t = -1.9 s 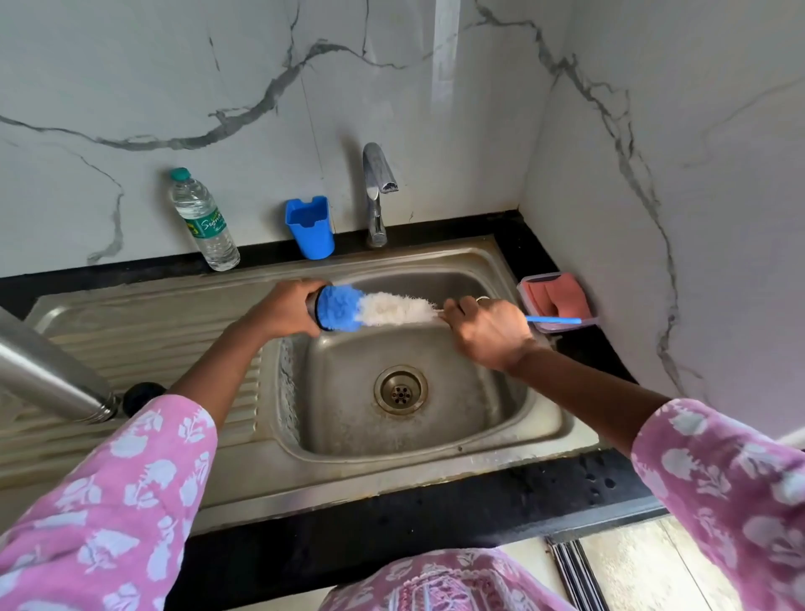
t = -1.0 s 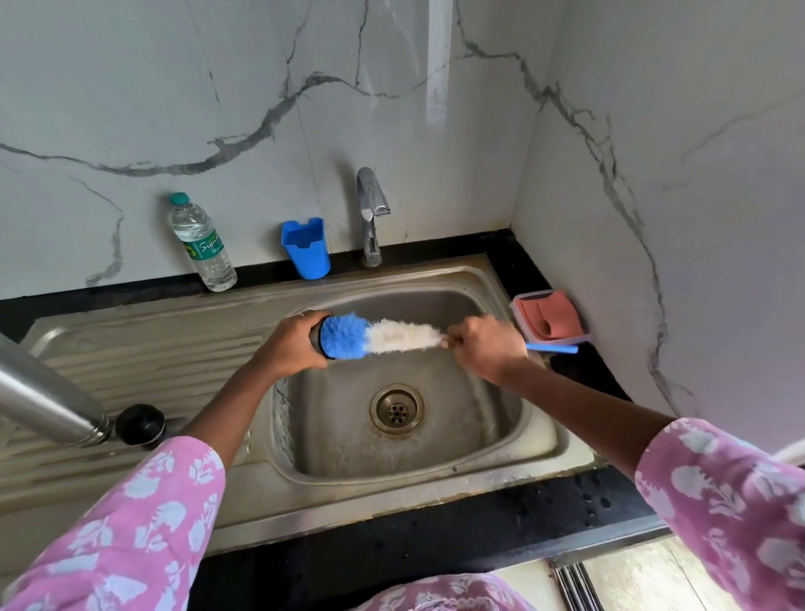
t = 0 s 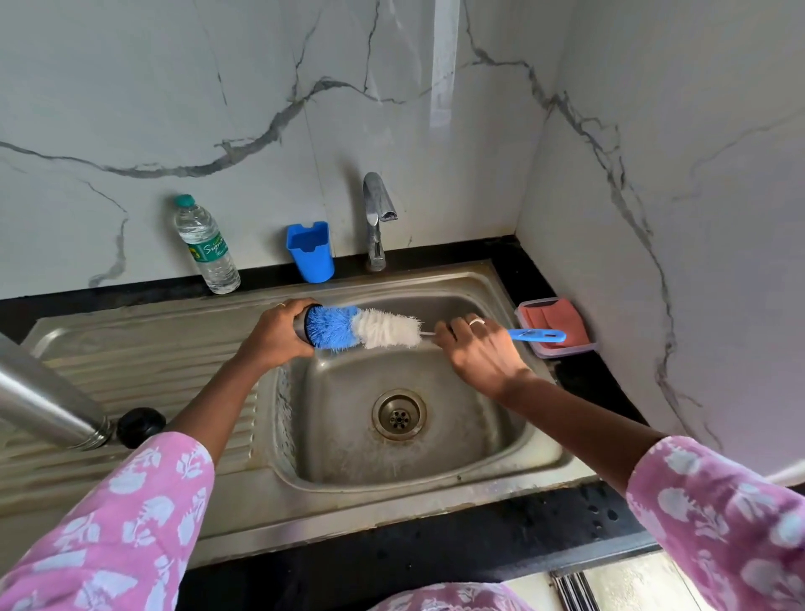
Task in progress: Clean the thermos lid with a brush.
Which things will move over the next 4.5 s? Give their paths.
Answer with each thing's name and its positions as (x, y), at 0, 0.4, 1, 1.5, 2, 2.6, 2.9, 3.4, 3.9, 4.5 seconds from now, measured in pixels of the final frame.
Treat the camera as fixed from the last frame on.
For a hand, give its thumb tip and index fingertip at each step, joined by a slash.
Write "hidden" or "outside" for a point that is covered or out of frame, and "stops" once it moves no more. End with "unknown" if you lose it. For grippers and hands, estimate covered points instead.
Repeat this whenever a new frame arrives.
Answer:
blue and white bottle brush: (398, 330) (394, 346) (402, 354) (426, 332) (439, 324) (436, 325) (447, 334) (455, 329) (460, 337) (458, 330)
steel thermos cup lid: (304, 325) (301, 328) (311, 337) (312, 340) (323, 342) (344, 329) (335, 321) (344, 318) stops
left hand: (311, 352)/(315, 303) (309, 358)/(313, 308) (314, 365)/(323, 318) (311, 367)/(313, 328) (322, 330)/(326, 335) (336, 330)/(334, 325) (335, 328)/(330, 320) (346, 325)/(350, 318) (351, 335)/(350, 322) (340, 316)/(346, 314)
right hand: (456, 336)/(456, 338) (436, 368)/(444, 356) (433, 362)/(449, 384) (471, 322)/(473, 327) (478, 325)/(483, 331) (479, 346)/(473, 339) (493, 342)/(489, 345) (506, 348)/(499, 341) (514, 357)/(501, 339) (510, 347)/(498, 335)

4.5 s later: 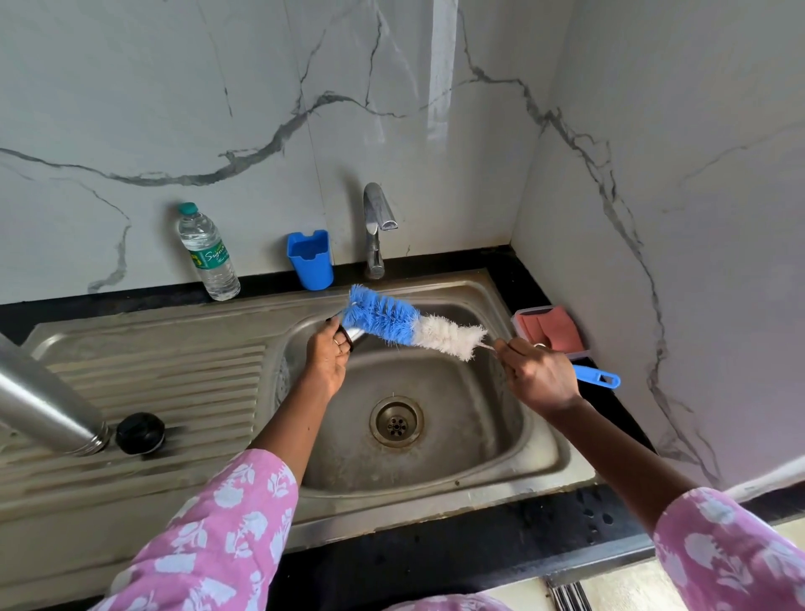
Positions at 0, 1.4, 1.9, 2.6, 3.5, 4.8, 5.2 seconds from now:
left hand: (340, 324)/(347, 321) (342, 322)/(345, 317) (346, 346)/(347, 321) (356, 346)/(356, 320) (339, 342)/(341, 317) (345, 335)/(352, 326) (344, 343)/(352, 328)

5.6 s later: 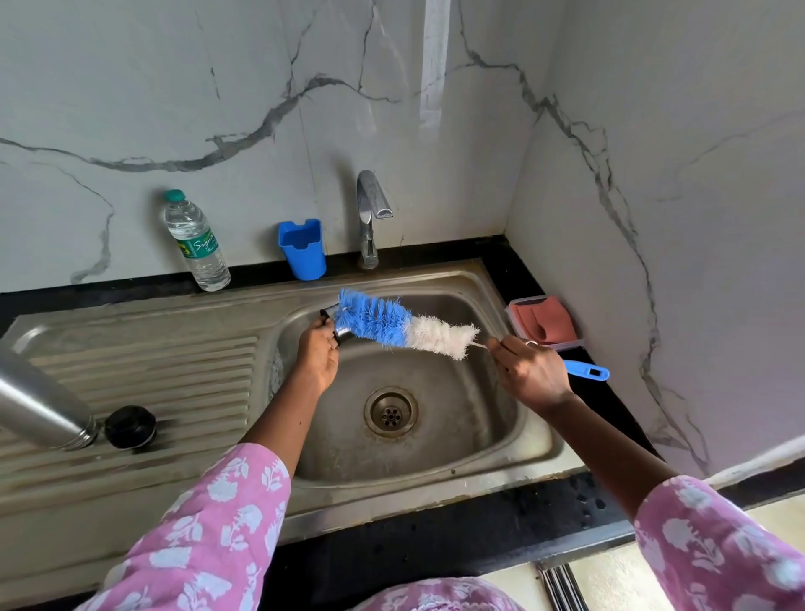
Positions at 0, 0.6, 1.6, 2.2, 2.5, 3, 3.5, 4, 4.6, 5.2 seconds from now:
blue and white bottle brush: (448, 338) (445, 326) (442, 327) (436, 329) (441, 330) (441, 327) (438, 324) (438, 325) (444, 329) (449, 336)
left hand: (335, 327)/(341, 315) (335, 322)/(340, 308) (338, 336)/(338, 316) (344, 329)/(344, 317) (347, 337)/(349, 316) (347, 336)/(347, 318) (351, 341)/(349, 317) (350, 338)/(351, 316) (355, 342)/(356, 318) (349, 342)/(346, 316)
right hand: (504, 355)/(491, 340) (499, 348)/(487, 335) (494, 346)/(483, 336) (494, 345)/(479, 336) (499, 352)/(486, 336) (496, 349)/(484, 333) (493, 342)/(481, 330) (493, 342)/(483, 330) (500, 350)/(489, 334) (506, 357)/(494, 340)

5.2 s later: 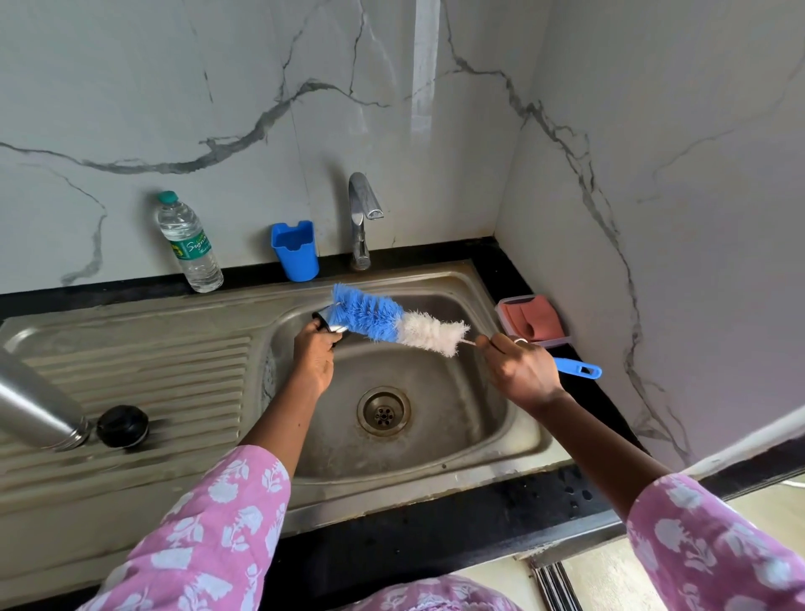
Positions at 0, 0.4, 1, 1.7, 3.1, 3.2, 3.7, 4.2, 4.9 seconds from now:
steel thermos cup lid: (331, 319) (335, 323) (330, 320) (345, 331) (345, 324) (348, 323) (344, 319) (336, 297) (332, 303)
left hand: (341, 340)/(337, 315) (342, 339)/(337, 317) (336, 341)/(333, 318) (342, 335)/(347, 320) (333, 336)/(342, 322) (335, 335)/(344, 322) (335, 337)/(343, 321) (334, 314)/(338, 304) (331, 313)/(331, 307)
right hand: (495, 353)/(483, 337) (486, 349)/(475, 333) (498, 353)/(484, 335) (491, 350)/(480, 331) (502, 345)/(489, 335) (497, 344)/(483, 331) (497, 343)/(486, 332) (477, 342)/(474, 339) (490, 351)/(483, 336)

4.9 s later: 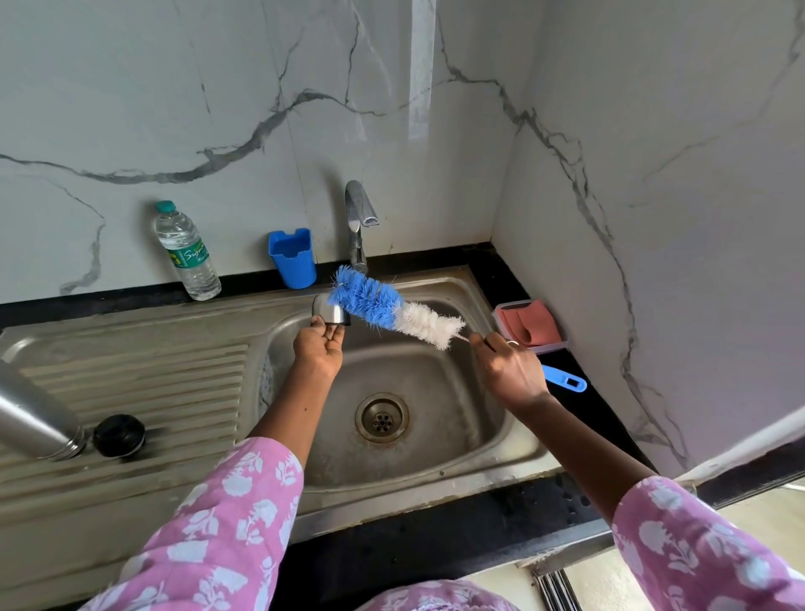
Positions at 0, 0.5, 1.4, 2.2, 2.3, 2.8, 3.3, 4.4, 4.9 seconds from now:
steel thermos cup lid: (330, 310) (336, 318) (334, 315) (333, 285) (323, 289) (338, 310) (343, 307) (339, 318) (327, 322)
left hand: (328, 320)/(328, 314) (331, 327)/(330, 318) (330, 326)/(336, 316) (328, 296)/(328, 290) (320, 299)/(320, 294) (338, 313)/(339, 309) (337, 315)/(336, 306) (331, 338)/(332, 328) (319, 336)/(319, 324)
right hand: (487, 357)/(480, 341) (494, 355)/(482, 336) (505, 338)/(490, 325) (494, 353)/(485, 342) (502, 350)/(492, 338) (481, 346)/(470, 328) (482, 339)/(470, 318) (487, 347)/(475, 333) (487, 348)/(474, 329)

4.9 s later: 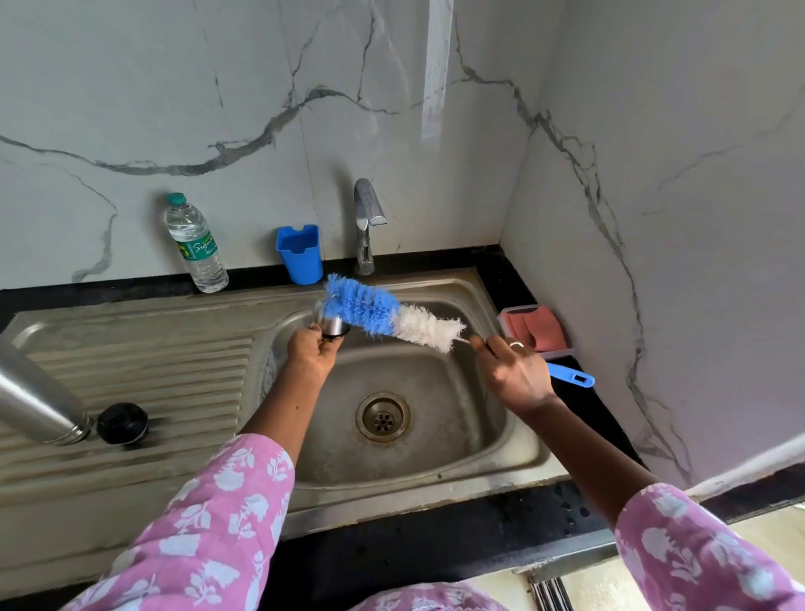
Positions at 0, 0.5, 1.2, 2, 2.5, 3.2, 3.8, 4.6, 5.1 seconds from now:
blue and white bottle brush: (435, 330) (432, 322) (366, 337) (363, 336) (371, 338) (388, 324) (413, 326) (416, 336) (416, 335)
steel thermos cup lid: (331, 320) (297, 335) (196, 402) (188, 416) stops
black thermos stopper: (122, 423) (122, 423) (122, 423) (117, 425) (114, 406) (281, 314) (317, 310) (312, 305) (309, 308)
left hand: (322, 333)/(323, 322) (317, 349)/(296, 328) (227, 400)/(187, 405) (144, 436)/(78, 443) (147, 409)/(99, 411) (303, 332)/(278, 303) (343, 329)/(317, 300) (338, 326)/(313, 302) (332, 324)/(314, 306)
right hand: (490, 352)/(478, 332) (479, 353)/(470, 345) (405, 366)/(403, 362) (399, 362)/(398, 359) (402, 361)/(402, 354) (417, 349)/(419, 347) (448, 340)/(450, 346) (456, 354)/(450, 356) (461, 354)/(455, 357)

